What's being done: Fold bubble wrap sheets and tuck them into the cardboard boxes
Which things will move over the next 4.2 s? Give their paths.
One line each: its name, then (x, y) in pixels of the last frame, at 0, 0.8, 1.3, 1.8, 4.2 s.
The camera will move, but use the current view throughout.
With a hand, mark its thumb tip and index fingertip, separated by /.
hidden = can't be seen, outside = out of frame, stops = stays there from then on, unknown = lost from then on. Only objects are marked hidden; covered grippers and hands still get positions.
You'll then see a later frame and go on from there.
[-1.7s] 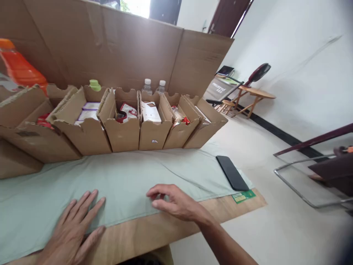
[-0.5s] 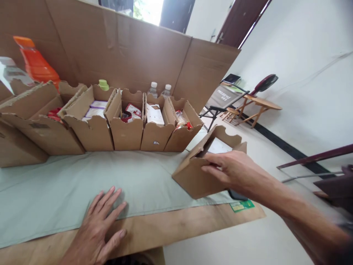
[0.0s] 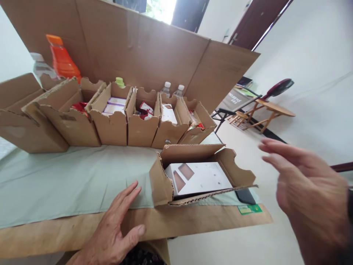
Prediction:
cardboard box with white carton: (197, 177) (172, 153) (171, 149) (176, 149) (167, 143)
left hand: (138, 219)/(141, 188) (139, 176)/(138, 162) (137, 173)/(135, 158) (136, 175)/(135, 160) (80, 206)/(87, 207)
right hand: (261, 154)/(257, 150) (207, 171)/(198, 162) (142, 143)/(140, 152) unknown

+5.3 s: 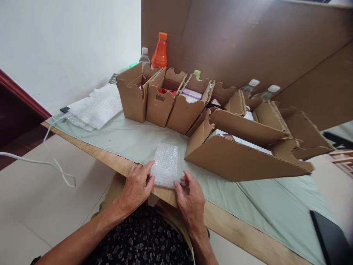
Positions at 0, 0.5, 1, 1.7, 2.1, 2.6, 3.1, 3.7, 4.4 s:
bubble wrap sheet: (165, 165) (164, 164) (167, 165) (172, 161) (172, 161) (175, 183) (281, 135) hidden hidden
left hand: (150, 175)/(154, 162) (152, 181)/(157, 170) (154, 172)/(159, 169) (159, 165)/(166, 161) (160, 166)/(163, 163) (179, 182)/(182, 182) (181, 183)/(186, 170) (182, 184)/(188, 178) (177, 185)/(187, 179)
right hand: (179, 181)/(183, 172) (170, 185)/(164, 177) (179, 182)/(177, 174) (178, 171)/(175, 163) (181, 167)/(178, 162) (180, 205)/(194, 178) (299, 141)/(295, 137) (216, 124)/(216, 131) (217, 136)/(212, 140)

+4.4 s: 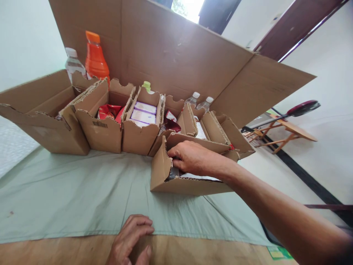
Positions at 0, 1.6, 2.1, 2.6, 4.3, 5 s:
cardboard box with white carton: (193, 171) hidden (267, 204) (250, 161) (236, 138) (236, 138)
cardboard box with red and yellow snack bag: (236, 137) (236, 137) (236, 137) (236, 137) hidden (203, 175)
left hand: (142, 241)/(152, 231) outside/(245, 240) (188, 231)/(201, 212) (188, 241)/(199, 221) outside/(187, 236) (155, 189)/(151, 160)

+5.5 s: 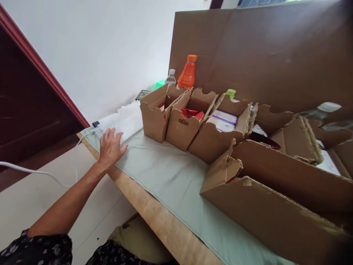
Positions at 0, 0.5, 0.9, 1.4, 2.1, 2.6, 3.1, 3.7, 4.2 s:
bubble wrap sheet: hidden (134, 157) (173, 219) (176, 210) (175, 205) (174, 208) (166, 224) (197, 260) outside
left hand: (125, 144)/(126, 136) (150, 175)/(151, 178) outside/(186, 258) (163, 220)/(171, 203) (164, 210)/(169, 203) (164, 211)/(170, 206) (160, 233)/(162, 203) (186, 253)/(188, 234) (211, 222)/(211, 183)

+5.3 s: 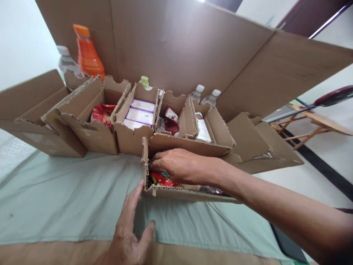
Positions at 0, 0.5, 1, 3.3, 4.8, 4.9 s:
cardboard box with red and yellow snack bag: (190, 173) (190, 173) (188, 177) hidden (235, 148) (235, 148)
left hand: (145, 217)/(140, 187) (143, 215)/(139, 186) (163, 208)/(152, 173) outside/(253, 254) (171, 212)/(178, 204) (170, 212)/(177, 205)
right hand: (165, 168)/(155, 172) (192, 166)/(178, 158) (217, 209)/(216, 191) unknown

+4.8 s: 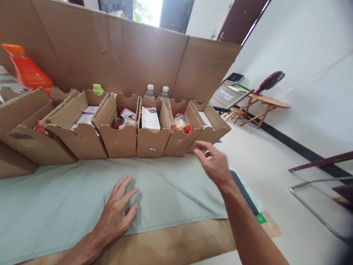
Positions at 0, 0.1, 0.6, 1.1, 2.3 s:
left hand: (132, 201)/(139, 192) (131, 200)/(138, 192) (128, 199)/(135, 191) (126, 196)/(132, 186) outside/(69, 239)
right hand: (196, 149)/(195, 141) (208, 142)/(211, 131) (210, 139)/(208, 136) (160, 136)/(157, 135) unknown

